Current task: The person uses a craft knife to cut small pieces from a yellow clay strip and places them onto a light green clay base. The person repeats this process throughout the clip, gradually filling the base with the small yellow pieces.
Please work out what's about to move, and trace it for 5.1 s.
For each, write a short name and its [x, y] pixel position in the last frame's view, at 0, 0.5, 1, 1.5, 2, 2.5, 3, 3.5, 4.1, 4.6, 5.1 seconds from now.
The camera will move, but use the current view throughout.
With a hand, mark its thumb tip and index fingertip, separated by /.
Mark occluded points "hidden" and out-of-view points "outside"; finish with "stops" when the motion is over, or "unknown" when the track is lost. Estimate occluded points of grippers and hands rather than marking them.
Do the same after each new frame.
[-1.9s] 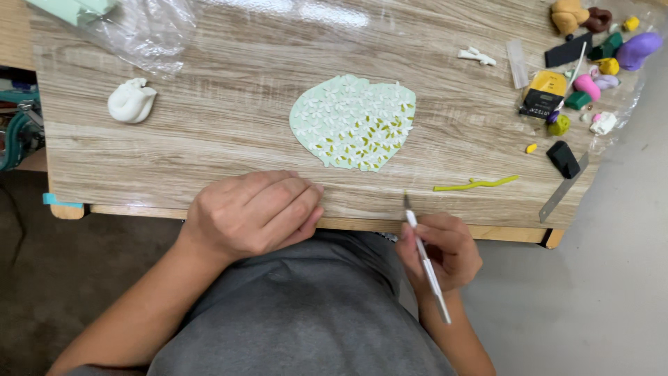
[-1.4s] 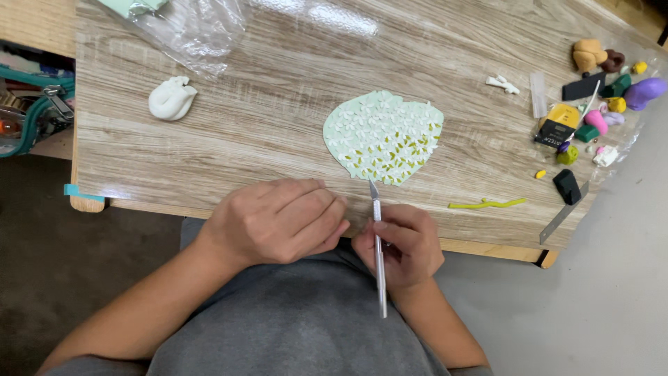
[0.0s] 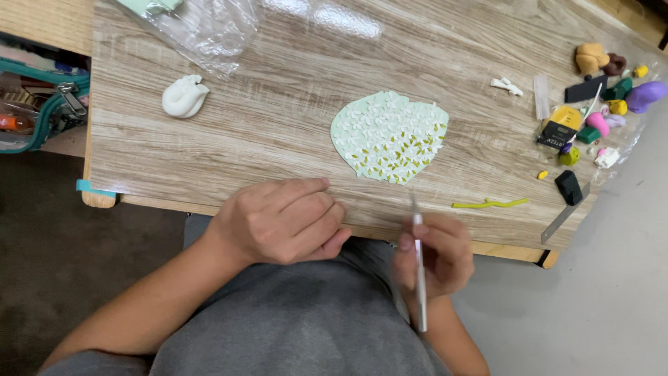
silver craft knife: [420, 263] [455, 275] [448, 269] [451, 271] [416, 237] [402, 228] [399, 218] [431, 189] [419, 186] [415, 189] [474, 229]
left hand: [350, 230]/[337, 214] [371, 223]/[358, 218] [372, 213]/[361, 211] [376, 221]/[363, 216] [343, 201]/[342, 195] [347, 203]/[340, 192] [341, 202]/[338, 189] [341, 199]/[338, 185] [342, 197]/[339, 186] [343, 199]/[338, 186] [347, 201]/[340, 193]
right hand: [401, 235]/[417, 233] [448, 230]/[453, 250] [446, 228]/[449, 246] [445, 227]/[446, 242] [399, 216]/[415, 209] [383, 206]/[403, 213] [382, 197]/[397, 204] [427, 192]/[449, 195] [416, 191]/[436, 192] [409, 193]/[431, 198] [455, 216]/[478, 213]

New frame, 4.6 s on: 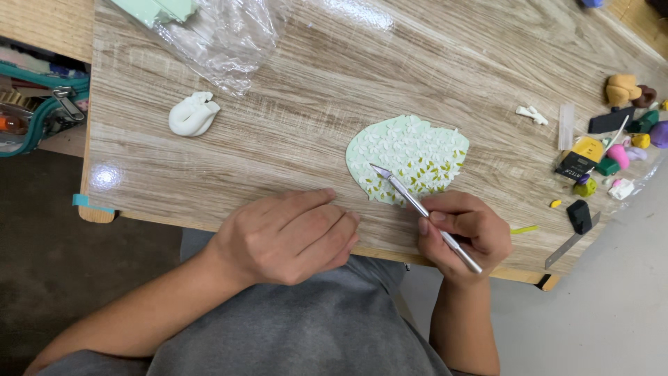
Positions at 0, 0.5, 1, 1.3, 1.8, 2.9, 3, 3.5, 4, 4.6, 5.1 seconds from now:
silver craft knife: [428, 217] [486, 263] [461, 300] [455, 295] [452, 295] [378, 245] [376, 245] [378, 242] [380, 237] [379, 236] [429, 270]
left hand: [357, 236]/[352, 220] [361, 240]/[354, 228] [369, 230]/[370, 226] [372, 225]/[371, 220] [369, 225]/[369, 221] [370, 309]/[386, 297] [360, 311]/[381, 297] [377, 294]/[385, 289] [375, 286]/[384, 281] [378, 281]/[383, 276] [368, 277]/[391, 272]
right hand: [422, 221]/[444, 228] [466, 247]/[491, 248] [460, 268]/[465, 281] [453, 263]/[462, 280] [453, 261]/[459, 277] [389, 223]/[380, 211] [385, 221]/[378, 211] [386, 231]/[371, 213] [385, 232]/[370, 204] [383, 226]/[370, 197] [419, 250]/[425, 244]

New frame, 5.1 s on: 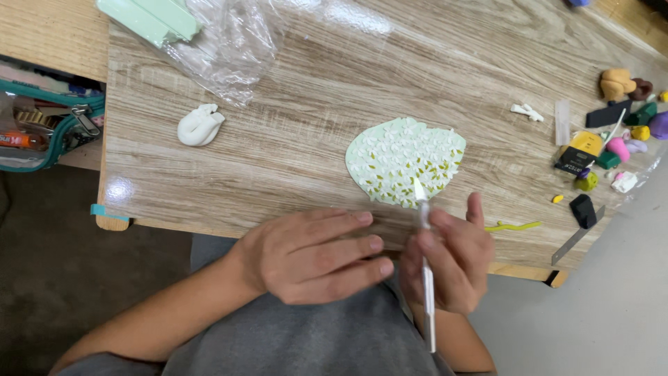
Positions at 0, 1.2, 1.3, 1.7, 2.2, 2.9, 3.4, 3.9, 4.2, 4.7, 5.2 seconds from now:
silver craft knife: [427, 266] [459, 291] [458, 291] [452, 289] [460, 293] [412, 268] [469, 228] [447, 237] [443, 236] [438, 239] [500, 267]
left hand: [366, 274]/[388, 269] [396, 249]/[391, 242] [396, 249]/[391, 242] [395, 248]/[389, 241] [390, 250]/[385, 242] [386, 262]/[370, 250] [383, 256]/[363, 248] [378, 254]/[371, 243] [377, 253]/[369, 242] [379, 256]/[370, 243] [381, 258]/[368, 244]
right hand: [416, 247]/[422, 240] [460, 255]/[465, 274] [461, 254]/[464, 275] [457, 252]/[459, 270] [448, 260]/[461, 272] [399, 248]/[410, 245] [448, 224]/[445, 197] [421, 223]/[442, 228] [420, 220]/[437, 227] [417, 219]/[429, 229] [493, 261]/[493, 244]

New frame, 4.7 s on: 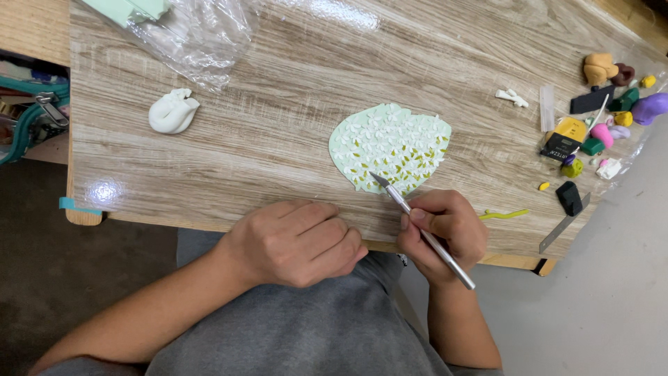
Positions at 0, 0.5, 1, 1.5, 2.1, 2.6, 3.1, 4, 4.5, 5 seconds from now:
silver craft knife: [424, 230] [486, 257] [453, 284] [446, 281] [435, 276] [398, 273] [430, 233] [419, 224] [426, 239] [464, 285]
left hand: [362, 247]/[354, 235] [365, 249]/[352, 237] [372, 250]/[359, 237] [372, 241]/[357, 235] [371, 242]/[359, 236] [420, 304]/[417, 306] [375, 253]/[371, 247] [373, 247]/[375, 239] [375, 253]/[371, 240] [382, 251]/[377, 240]
right hand: [403, 211]/[415, 221] [479, 250]/[479, 234] [444, 240]/[454, 263] [447, 240]/[447, 260] [443, 239]/[439, 258] [386, 228]/[387, 240] [408, 214]/[431, 218] [400, 210]/[414, 215] [407, 219]/[418, 222] [452, 243]/[465, 264]

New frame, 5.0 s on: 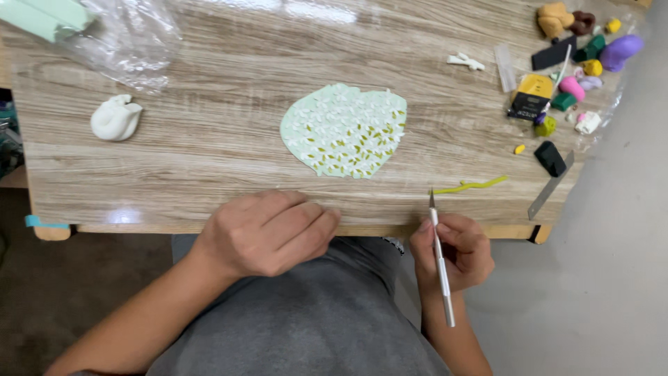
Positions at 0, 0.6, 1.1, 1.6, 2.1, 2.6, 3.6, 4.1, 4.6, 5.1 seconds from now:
silver craft knife: [440, 259] [430, 259] [424, 258] [441, 263] [392, 226] [366, 244] [357, 226] [400, 126] [319, 48] [309, 50]
left hand: [331, 229]/[330, 220] [339, 224]/[333, 218] [339, 228]/[331, 220] [331, 230]/[329, 218] [328, 225]/[326, 217] [329, 253]/[332, 256] [304, 254]/[320, 244] [275, 224]/[288, 207] [304, 218]/[301, 215] [306, 212]/[307, 210]
right hand: [424, 218]/[441, 238] [424, 219]/[426, 234] [421, 217]/[422, 231] [433, 228]/[449, 241] [368, 206]/[380, 200] [359, 214]/[371, 217] [336, 198]/[354, 206] [368, 135]/[352, 119] [314, 85]/[303, 45] [307, 81]/[294, 48]

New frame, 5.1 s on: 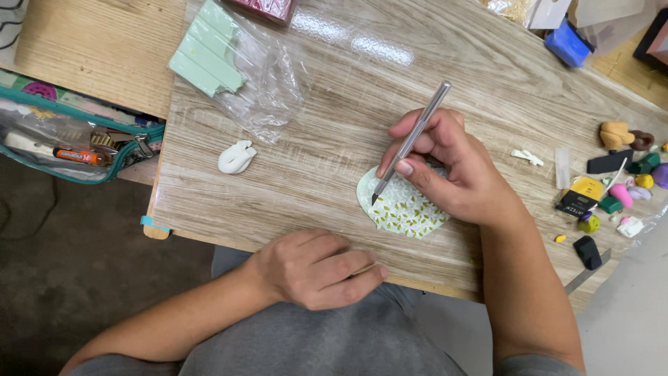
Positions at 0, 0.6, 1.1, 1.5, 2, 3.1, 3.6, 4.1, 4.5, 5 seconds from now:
silver craft knife: [410, 142] [411, 141] [409, 143] [514, 171] [493, 320] [469, 323] [456, 319] [433, 291] [428, 275] [510, 239]
left hand: [378, 272]/[381, 272] [376, 270]/[381, 271] [374, 270]/[380, 269] [377, 270]/[376, 270] [380, 291]/[374, 270] [386, 279]/[374, 267] [383, 277]/[371, 268] [382, 284]/[370, 271] [385, 293]/[376, 281] [398, 287]/[389, 275]
right hand: [402, 165]/[398, 137] [403, 166]/[396, 137] [398, 168]/[397, 142] [480, 196]/[500, 170] [474, 290]/[491, 288] [467, 285]/[468, 301] [460, 281]/[459, 296] [422, 265]/[432, 267] [421, 251]/[430, 256] [485, 232]/[484, 218]

